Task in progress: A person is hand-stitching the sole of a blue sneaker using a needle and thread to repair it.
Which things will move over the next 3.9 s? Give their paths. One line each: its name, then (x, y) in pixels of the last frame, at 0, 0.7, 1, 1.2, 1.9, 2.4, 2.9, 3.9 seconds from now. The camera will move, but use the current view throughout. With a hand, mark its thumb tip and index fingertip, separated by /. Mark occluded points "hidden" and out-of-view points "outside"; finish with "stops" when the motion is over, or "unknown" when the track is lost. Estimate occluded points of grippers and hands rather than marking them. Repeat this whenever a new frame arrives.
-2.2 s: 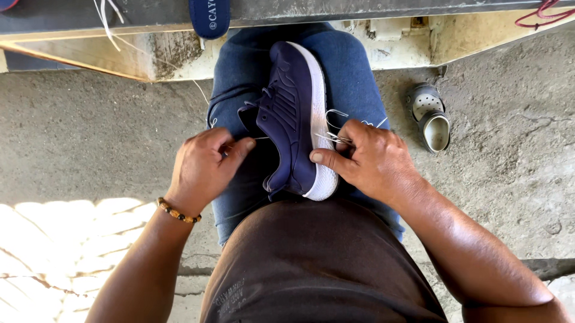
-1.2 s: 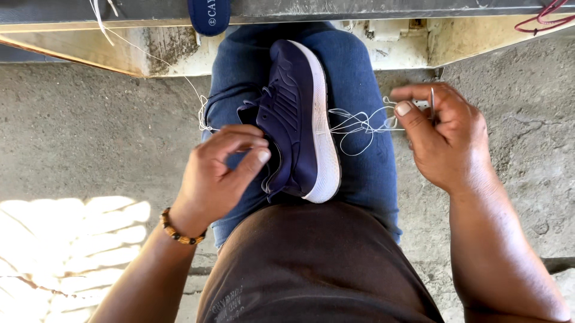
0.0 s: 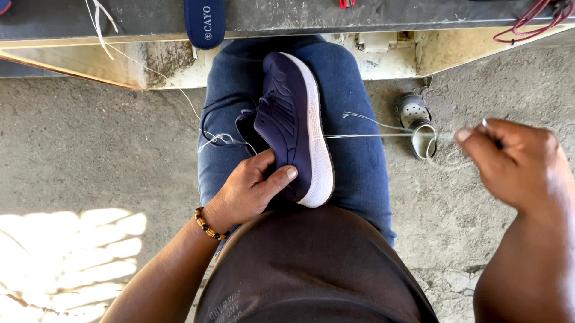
stitching awl needle: (487, 130) (361, 145) (386, 155) (441, 128) (391, 140) (361, 135) (420, 126) (398, 133)
white stitching thread: (368, 135) (334, 146) (347, 152) (365, 143) (351, 137) (338, 138) (353, 133) (212, 137)
left hand: (292, 170)/(276, 181) (188, 143)/(190, 134) (213, 149)/(215, 139) (227, 153)/(231, 146) (237, 154)/(238, 143) (239, 154)/(240, 143) (236, 157)/(240, 147) (213, 190)/(203, 204)
right hand: (462, 132)/(481, 170) (349, 149)/(345, 145) (375, 154)/(367, 164) (424, 134)/(423, 148) (377, 135)/(371, 129) (351, 143)/(357, 140) (415, 125)/(418, 126) (367, 154)/(375, 178)

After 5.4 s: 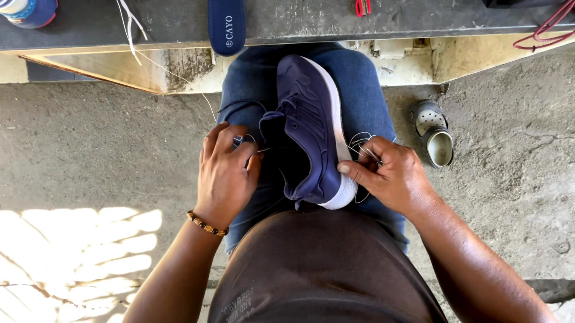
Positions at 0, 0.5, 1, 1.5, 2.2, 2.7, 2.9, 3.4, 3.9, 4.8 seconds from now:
stitching awl needle: (370, 156) (370, 155) (369, 155) (368, 155) (359, 156) (354, 154) (395, 130) (380, 152) (356, 164) (353, 163)
white stitching thread: (358, 145) (358, 144) (357, 144) (359, 146) (350, 151) (346, 151) (362, 154) (368, 135) stops
left hand: (258, 157)/(255, 150) (189, 143)/(188, 140) (263, 152)/(264, 143) (282, 163)/(278, 167) (260, 171)/(250, 173) (241, 157)/(235, 164) (217, 159)/(200, 144) (325, 168)/(321, 165) (318, 169)/(322, 158) (314, 171)/(319, 160)
right hand: (341, 165)/(361, 165) (339, 163)/(360, 163) (339, 164)/(359, 162) (338, 164)/(358, 162) (327, 165)/(350, 163) (332, 168)/(349, 160) (377, 131)/(379, 122) (379, 160)/(367, 158) (356, 177)/(344, 154) (355, 174)/(343, 154)

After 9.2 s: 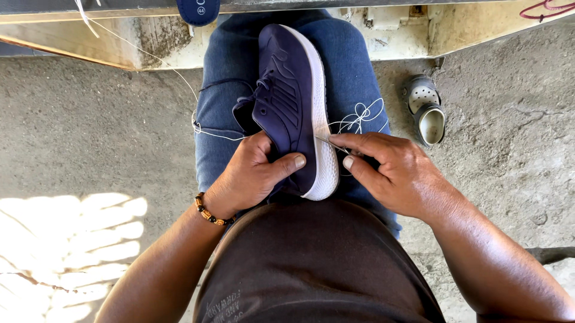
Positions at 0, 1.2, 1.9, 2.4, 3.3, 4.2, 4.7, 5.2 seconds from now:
stitching awl needle: (341, 148) (318, 138) (331, 140) (326, 137) (352, 153) (342, 129) (346, 131) (348, 149)
white stitching thread: (359, 117) (359, 117) (359, 117) (208, 136) (356, 121) (338, 129) (349, 123) (359, 125)
left hand: (297, 156)/(303, 144) (297, 158)/(296, 154) (299, 149)/(284, 137) (245, 177)/(261, 185) (289, 142)/(295, 130) (215, 139)/(212, 114) (281, 154)/(285, 138) (288, 156)/(288, 137)
right hand: (342, 156)/(327, 134) (344, 151)/(318, 136) (338, 146)/(333, 145) (328, 143)/(335, 134) (339, 167)/(341, 165) (345, 134)/(344, 128) (350, 142)/(341, 129) (356, 155)/(347, 145)

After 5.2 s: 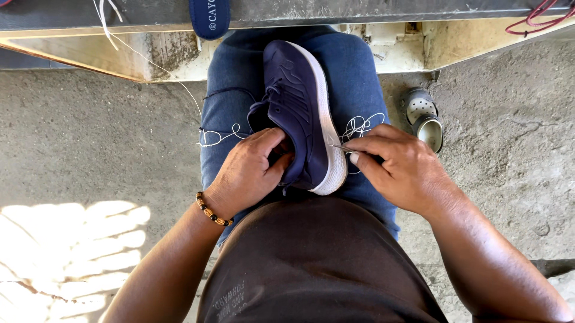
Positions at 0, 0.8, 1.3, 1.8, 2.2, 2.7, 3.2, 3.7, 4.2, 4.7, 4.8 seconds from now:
stitching awl needle: (347, 150) (346, 143) (344, 147) (355, 147) (337, 157) (335, 156) (343, 155) (351, 156) (345, 154) (343, 154) (349, 153)
white stitching thread: (357, 128) (358, 127) (357, 126) (352, 134) (353, 129) (353, 129) (348, 134) stops
left hand: (290, 157)/(290, 140) (288, 157)/(285, 145) (287, 156)/(285, 146) (289, 155)/(284, 146) (282, 152)/(282, 142) (310, 175)/(309, 156) (305, 178)/(299, 168) (283, 157)/(286, 147) (285, 158)/(281, 155) stops
right hand: (354, 155)/(346, 146) (355, 152)/(346, 139) (352, 153)/(343, 144) (358, 154)/(342, 157) (343, 166)/(333, 164) (336, 163)/(330, 161) (350, 164)/(341, 165) (368, 166)/(356, 154) (353, 162)/(344, 153) (350, 162)/(342, 154) (357, 160)/(347, 154)

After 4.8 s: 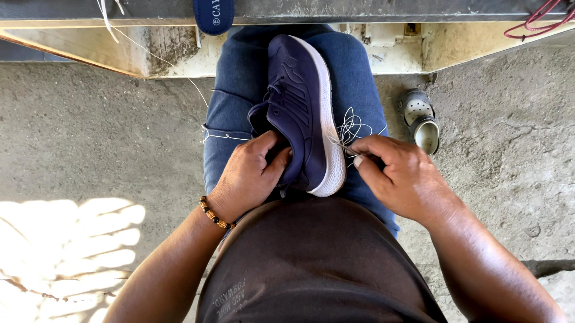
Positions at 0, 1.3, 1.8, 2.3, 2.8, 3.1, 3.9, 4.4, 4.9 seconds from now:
right hand: (359, 158)/(349, 152) (347, 161)/(341, 149) (345, 165)/(342, 149) stops

